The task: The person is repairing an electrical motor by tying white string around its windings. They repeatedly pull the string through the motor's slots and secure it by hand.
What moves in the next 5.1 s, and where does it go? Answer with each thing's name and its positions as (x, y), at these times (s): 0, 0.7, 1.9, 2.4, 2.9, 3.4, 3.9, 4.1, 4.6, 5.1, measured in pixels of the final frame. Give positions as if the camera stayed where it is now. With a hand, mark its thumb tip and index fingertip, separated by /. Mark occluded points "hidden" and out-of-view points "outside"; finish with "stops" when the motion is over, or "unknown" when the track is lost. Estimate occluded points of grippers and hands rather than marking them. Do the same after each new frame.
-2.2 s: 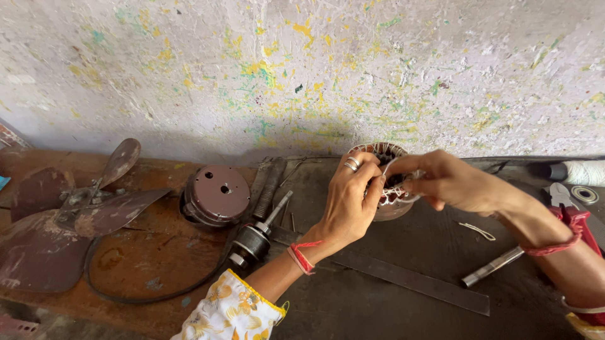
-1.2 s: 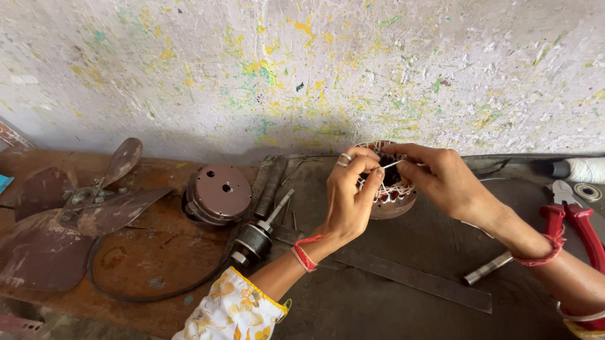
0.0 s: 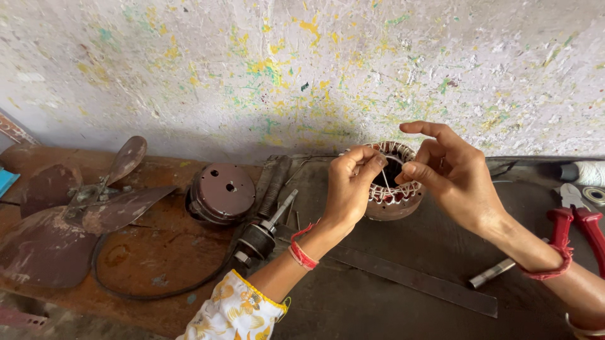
white binding string: (389, 165) (395, 164) (398, 177) (406, 169) (405, 175) stops
left hand: (382, 158)/(385, 163) (390, 161)/(392, 163) (406, 159)/(407, 165) (399, 167)/(390, 170) (397, 185)/(391, 187) (397, 180)/(387, 185) stops
right hand: (404, 171)/(404, 127) (412, 161)/(416, 120) (402, 179)/(390, 175) (406, 178)/(396, 180) (435, 145)/(426, 135) (412, 203)/(424, 180) (414, 195)/(421, 177) (415, 194)/(423, 181) (413, 179)/(416, 178) (424, 196)/(422, 192)

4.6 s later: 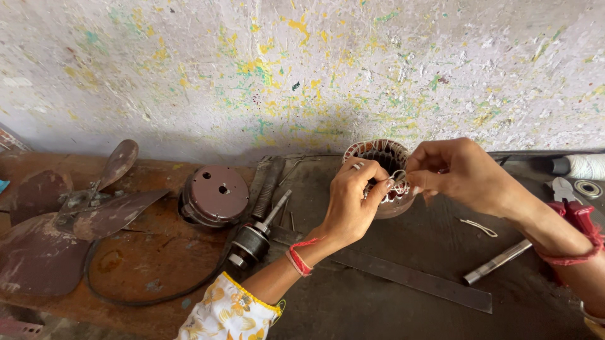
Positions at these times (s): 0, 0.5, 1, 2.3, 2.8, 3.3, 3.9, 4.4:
white binding string: (399, 177) (401, 179) (393, 177) (401, 182) (402, 178) (405, 181) (398, 182) (392, 209)
left hand: (390, 180)/(383, 187) (390, 181)/(383, 187) (391, 181)/(381, 186) (388, 181)/(382, 184) (389, 185)/(387, 185) (404, 193)/(393, 183) (399, 201)/(395, 186) (408, 202)/(381, 198)
right hand: (407, 179)/(410, 178) (419, 196)/(417, 192) (387, 160)/(394, 173) (412, 125)/(410, 145) (401, 126)/(399, 147) (414, 133)/(409, 154) (381, 197)/(382, 215) (369, 241)/(377, 253)

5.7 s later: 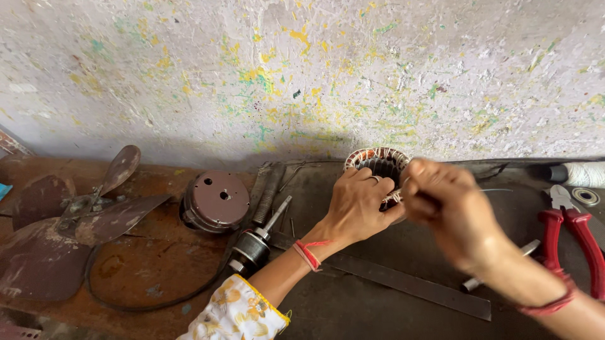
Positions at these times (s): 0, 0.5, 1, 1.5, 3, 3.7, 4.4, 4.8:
white binding string: (398, 195) (389, 203) (421, 174) (419, 165) (413, 178) (406, 183) (400, 180) (399, 183)
left hand: (404, 207)/(385, 195) (404, 203)/(379, 202) (395, 205)/(386, 194) (398, 193)/(395, 188) (391, 181)/(386, 187) (393, 183)/(388, 187) (391, 179)/(386, 183) (390, 182)/(383, 184)
right hand: (418, 165)/(417, 196) (373, 219)/(371, 246) (469, 119)/(461, 133) (476, 109)/(463, 126) (445, 182)/(434, 177) (419, 212)/(425, 203) (409, 204)/(421, 193) (406, 200)/(409, 183)

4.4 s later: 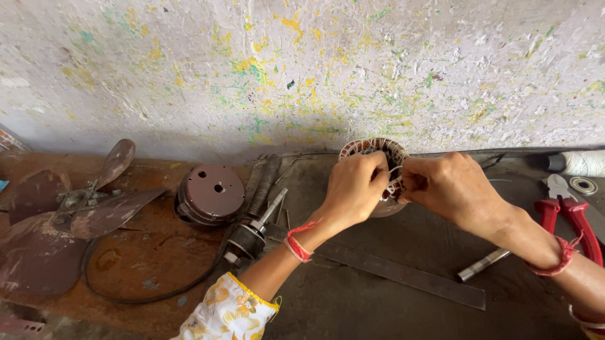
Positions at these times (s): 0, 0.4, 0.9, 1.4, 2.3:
white binding string: (395, 172) (394, 175) (391, 187) (395, 184) (389, 187)
right hand: (405, 195)/(416, 185) (402, 192)/(404, 174) (393, 208)/(388, 178) (398, 202)/(380, 176) (400, 196)/(383, 178)

